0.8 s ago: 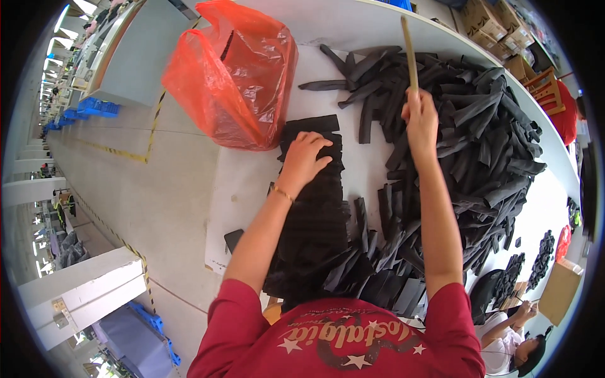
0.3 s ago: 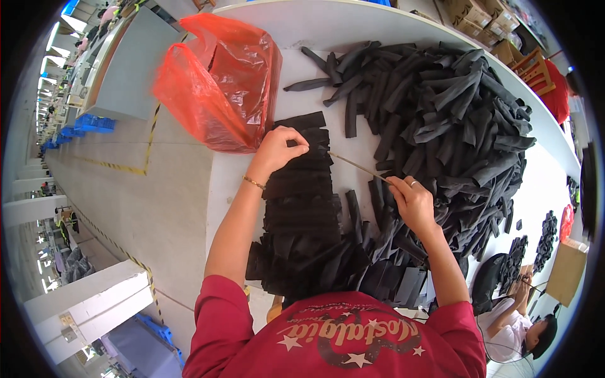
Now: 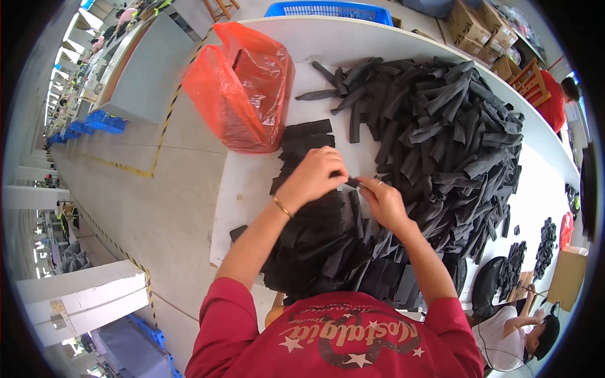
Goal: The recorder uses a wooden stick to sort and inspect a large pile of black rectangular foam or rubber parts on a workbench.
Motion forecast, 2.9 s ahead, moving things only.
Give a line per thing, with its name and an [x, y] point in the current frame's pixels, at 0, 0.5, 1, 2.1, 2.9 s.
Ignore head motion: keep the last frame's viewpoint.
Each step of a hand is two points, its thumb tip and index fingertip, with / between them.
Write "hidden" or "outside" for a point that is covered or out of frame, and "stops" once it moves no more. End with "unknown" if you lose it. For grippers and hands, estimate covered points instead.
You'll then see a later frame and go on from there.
wooden stick: [360, 185] [311, 185] [325, 186] [362, 194] [410, 41]
black fabric sleeve: [350, 181] [307, 188] [319, 190] [339, 225] hidden
left hand: [342, 176]/[341, 166] [313, 187]/[322, 185] [326, 191]/[335, 188] [309, 188]/[318, 193] [328, 169]/[328, 172]
right hand: [366, 191]/[364, 182] [330, 219]/[335, 226] [336, 224]/[338, 226] [351, 234]/[355, 230] [406, 64]/[406, 70]

